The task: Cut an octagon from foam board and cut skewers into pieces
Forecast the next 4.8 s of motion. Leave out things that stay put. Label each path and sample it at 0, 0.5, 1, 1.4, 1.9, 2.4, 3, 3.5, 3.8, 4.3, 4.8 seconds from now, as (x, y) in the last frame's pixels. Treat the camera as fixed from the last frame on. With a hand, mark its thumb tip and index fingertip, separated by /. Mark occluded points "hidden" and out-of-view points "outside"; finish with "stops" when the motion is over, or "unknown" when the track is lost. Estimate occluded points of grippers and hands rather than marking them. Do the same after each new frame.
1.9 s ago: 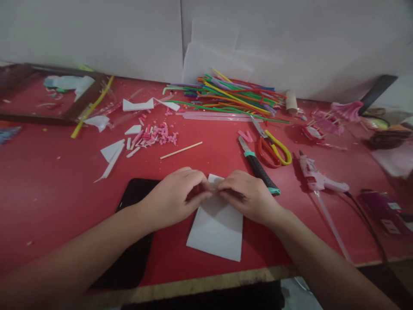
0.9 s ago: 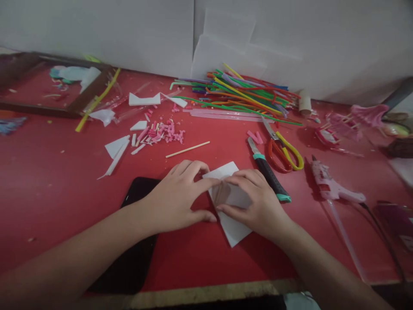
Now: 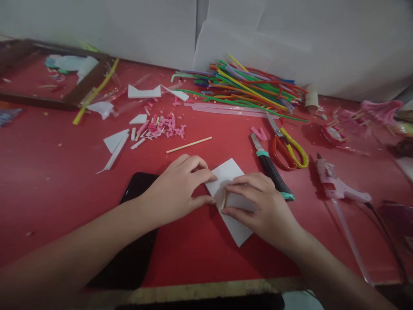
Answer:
white foam board piece: (234, 199) (234, 200) (234, 200) (233, 199) (234, 201) (234, 208) (225, 216) stops
short wooden skewer piece: (224, 199) (223, 199) (223, 199) (223, 199) (223, 197) (216, 205) (225, 200) (225, 200) stops
right hand: (226, 205)/(226, 192) (224, 204)/(224, 191) (225, 206)/(224, 192) (225, 205)/(224, 191) (222, 206)/(225, 191) (227, 203)/(225, 202) (236, 199)/(234, 203) (234, 199)/(231, 204) (233, 199)/(229, 207) stops

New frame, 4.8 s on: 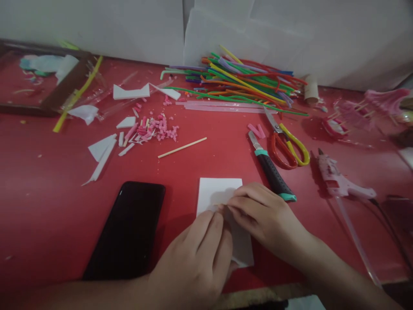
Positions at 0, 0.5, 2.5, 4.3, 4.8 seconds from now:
black and teal utility knife: (270, 168) (270, 168) (266, 199) (277, 200) (282, 200)
right hand: (233, 206)/(229, 215) (233, 205)/(228, 213) (276, 203)/(237, 200) (300, 206)/(246, 203) (308, 209)/(254, 207)

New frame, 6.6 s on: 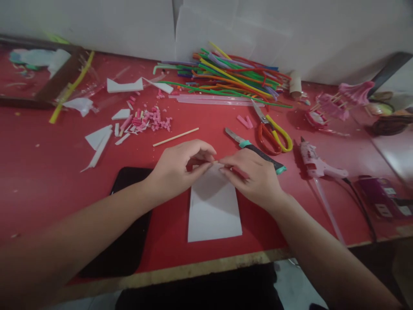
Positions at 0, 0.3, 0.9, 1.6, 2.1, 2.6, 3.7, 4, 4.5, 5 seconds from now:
white foam board piece: (214, 201) (214, 201) (218, 206) (213, 211) (219, 197) (213, 201) (218, 201) (214, 200) (221, 200) (209, 206)
short wooden skewer piece: (216, 162) (218, 165) (229, 165) (219, 172) (211, 178) (208, 180) (216, 179) (215, 182) (218, 186) (215, 192)
left hand: (212, 165)/(214, 158) (213, 167)/(218, 158) (210, 202)/(216, 189) (207, 235)/(214, 191) (210, 219)/(208, 189) (205, 225)/(211, 199) (203, 225)/(214, 202) (214, 223)/(214, 199) (201, 224)/(211, 206) (195, 228)/(210, 207)
right hand: (223, 168)/(219, 167) (225, 166)/(221, 171) (235, 167)/(235, 170) (230, 184)/(220, 191) (220, 185)/(222, 169) (211, 187)/(211, 169) (215, 187)/(212, 171) (214, 188)/(213, 172) (224, 181)/(216, 175) (224, 188)/(219, 191)

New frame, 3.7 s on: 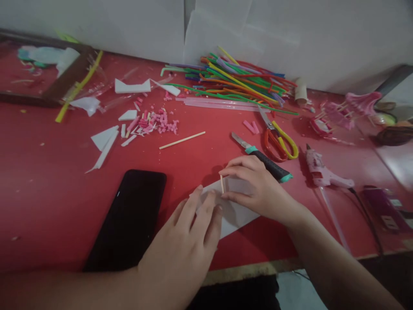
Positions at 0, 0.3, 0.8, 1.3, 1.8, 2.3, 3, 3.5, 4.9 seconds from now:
white foam board piece: (225, 207) (220, 206) (228, 207) (217, 213) stops
short wooden skewer piece: (223, 184) (221, 187) (225, 191) (221, 198) (220, 191) stops
left hand: (209, 232)/(220, 209) (220, 230)/(220, 205) (208, 231)/(217, 212) (203, 236)/(216, 213) (226, 240)/(224, 217) (224, 235)/(224, 213) (228, 237)/(224, 211) (221, 232)/(225, 211) (223, 232)/(224, 211)
right hand: (222, 192)/(219, 176) (220, 193)/(220, 177) (231, 186)/(223, 180) (231, 194)/(226, 197) (230, 189)/(224, 193) (231, 190)/(226, 197) (234, 187)/(231, 190) stops

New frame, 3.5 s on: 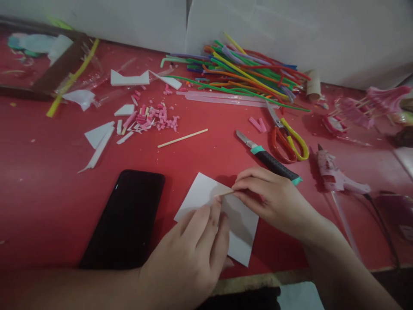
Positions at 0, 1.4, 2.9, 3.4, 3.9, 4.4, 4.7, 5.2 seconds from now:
left hand: (223, 240)/(227, 218) (224, 240)/(226, 218) (217, 237)/(218, 210) (221, 281)/(219, 234) (234, 271)/(226, 223) (232, 269)/(226, 222) (233, 265)/(227, 222) (241, 269)/(225, 230)

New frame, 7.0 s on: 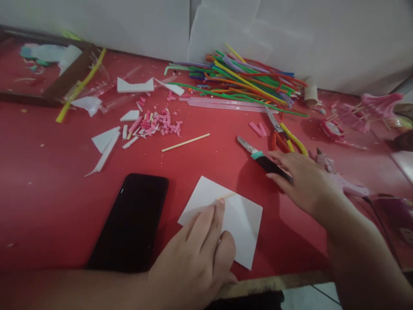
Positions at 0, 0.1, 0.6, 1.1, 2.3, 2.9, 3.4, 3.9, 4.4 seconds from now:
black and teal utility knife: (268, 164) (266, 171) (278, 181) hidden (263, 180) (270, 177) (274, 177) (277, 177) hidden
left hand: (243, 270)/(223, 238) (243, 270)/(223, 240) (241, 265)/(222, 239) (238, 261)/(222, 238) (237, 262)/(222, 236) (238, 261)/(223, 234) (238, 261)/(224, 235) (239, 260)/(224, 234) (231, 258)/(224, 221)
right hand: (269, 171)/(267, 154) (270, 180)/(262, 166) (278, 187)/(252, 171) unknown

